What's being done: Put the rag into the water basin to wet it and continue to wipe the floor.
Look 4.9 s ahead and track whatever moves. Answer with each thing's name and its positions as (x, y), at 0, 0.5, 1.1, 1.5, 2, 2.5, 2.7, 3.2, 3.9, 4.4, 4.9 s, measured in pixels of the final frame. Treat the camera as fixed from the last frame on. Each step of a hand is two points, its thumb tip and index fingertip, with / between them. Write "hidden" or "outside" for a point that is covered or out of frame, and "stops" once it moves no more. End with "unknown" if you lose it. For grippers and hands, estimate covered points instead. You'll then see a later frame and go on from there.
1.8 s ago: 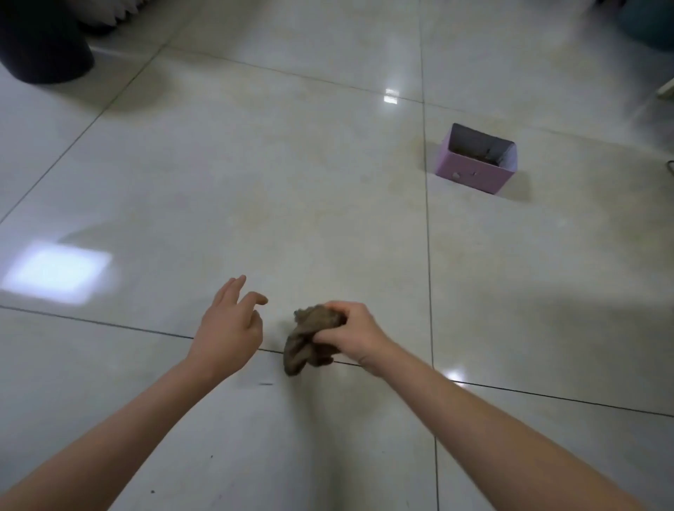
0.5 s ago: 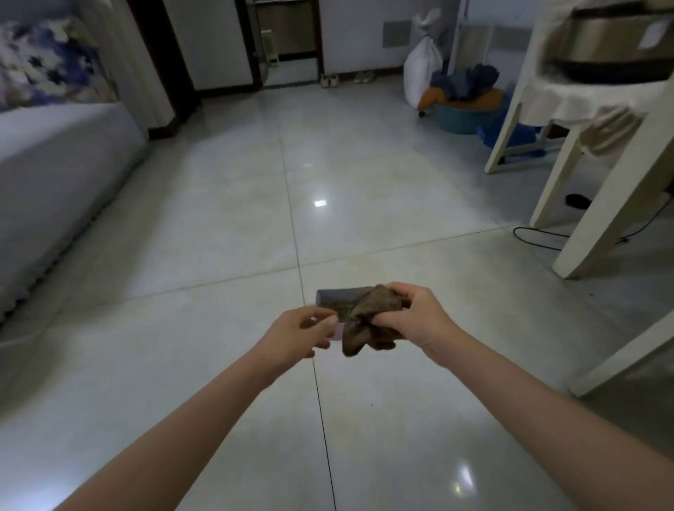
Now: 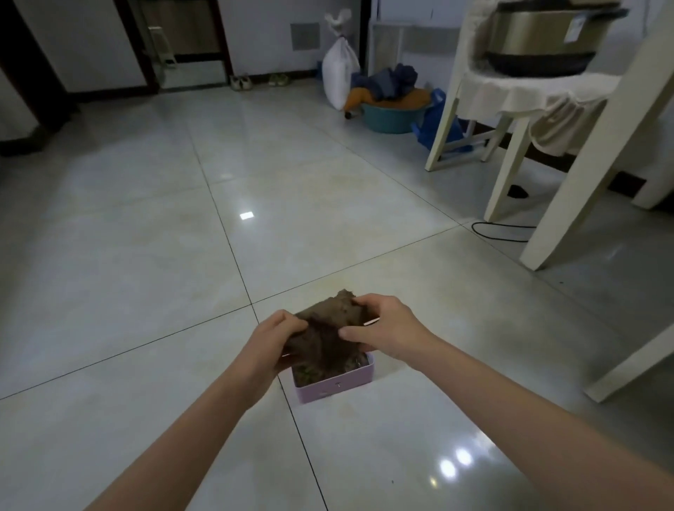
brown rag: (326, 329) (321, 324) (317, 318) (337, 294) (348, 340) (362, 391) (374, 420) (379, 484) (365, 477) (410, 436) (598, 135)
purple rectangular water basin: (332, 373) (332, 373) (332, 373) (332, 373) (332, 373) (332, 373) (332, 373) (332, 373) (330, 357) (337, 363) (399, 190)
left hand: (304, 323)/(302, 333) (292, 320)/(290, 315) (307, 338)/(299, 306) (319, 304)/(324, 298) (319, 327)/(316, 304) (304, 377)/(304, 398) (319, 396)/(312, 400) (293, 403)/(289, 400) (299, 371)/(292, 360) (302, 384)/(297, 373) (316, 187)/(312, 191)
right hand: (337, 332)/(349, 302) (342, 297)/(344, 300) (321, 263)/(321, 271) (346, 233)/(351, 249) (394, 310)/(398, 301) (431, 368)/(419, 362) (435, 370)/(432, 385) (421, 410)/(425, 400) (352, 497)/(366, 438) (412, 414)/(391, 400) (531, 82)/(535, 144)

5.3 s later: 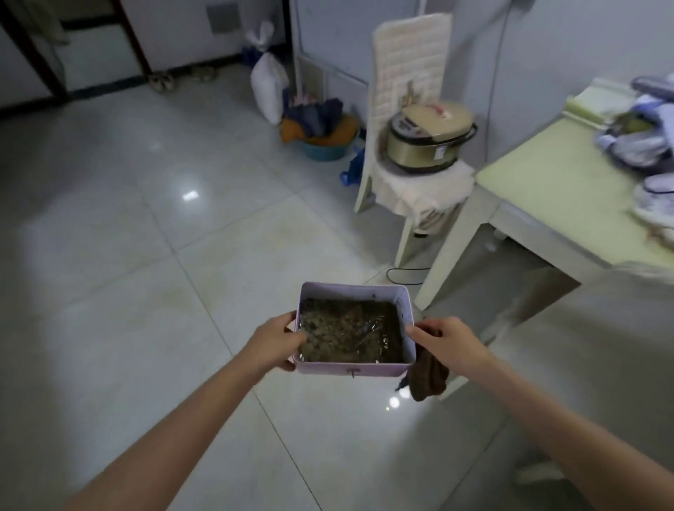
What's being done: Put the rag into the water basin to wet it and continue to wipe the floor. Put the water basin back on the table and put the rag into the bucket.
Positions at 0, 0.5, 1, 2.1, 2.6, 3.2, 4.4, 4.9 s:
brown rag: (427, 371) (567, 258) (615, 210) (603, 194) (576, 146) (334, 197) hidden hidden
purple rectangular water basin: (354, 330) (483, 209) (560, 168) (537, 180) (537, 180) (537, 180) hidden hidden
left hand: (302, 335)/(308, 317) (434, 189)/(422, 192) (524, 150)/(518, 150) (520, 148)/(515, 144) (562, 128)/(567, 147) (289, 169)/(301, 176) unknown
right hand: (404, 323)/(404, 337) (551, 212)/(555, 231) (615, 182)/(633, 184) (612, 176)/(604, 179) (585, 133)/(589, 108) (372, 187)/(357, 176) outside unknown

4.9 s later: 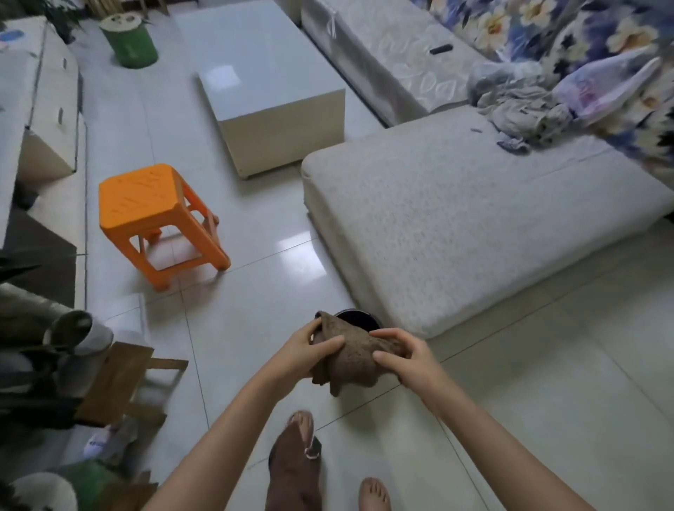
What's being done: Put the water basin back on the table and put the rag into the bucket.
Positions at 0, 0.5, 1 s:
brown rag: (353, 354) (348, 321) (348, 346)
left hand: (345, 336)/(340, 318) (322, 311)/(326, 309) (332, 335)/(329, 318)
right hand: (371, 355)/(369, 334) (348, 325)/(354, 316) (346, 345)/(349, 340)

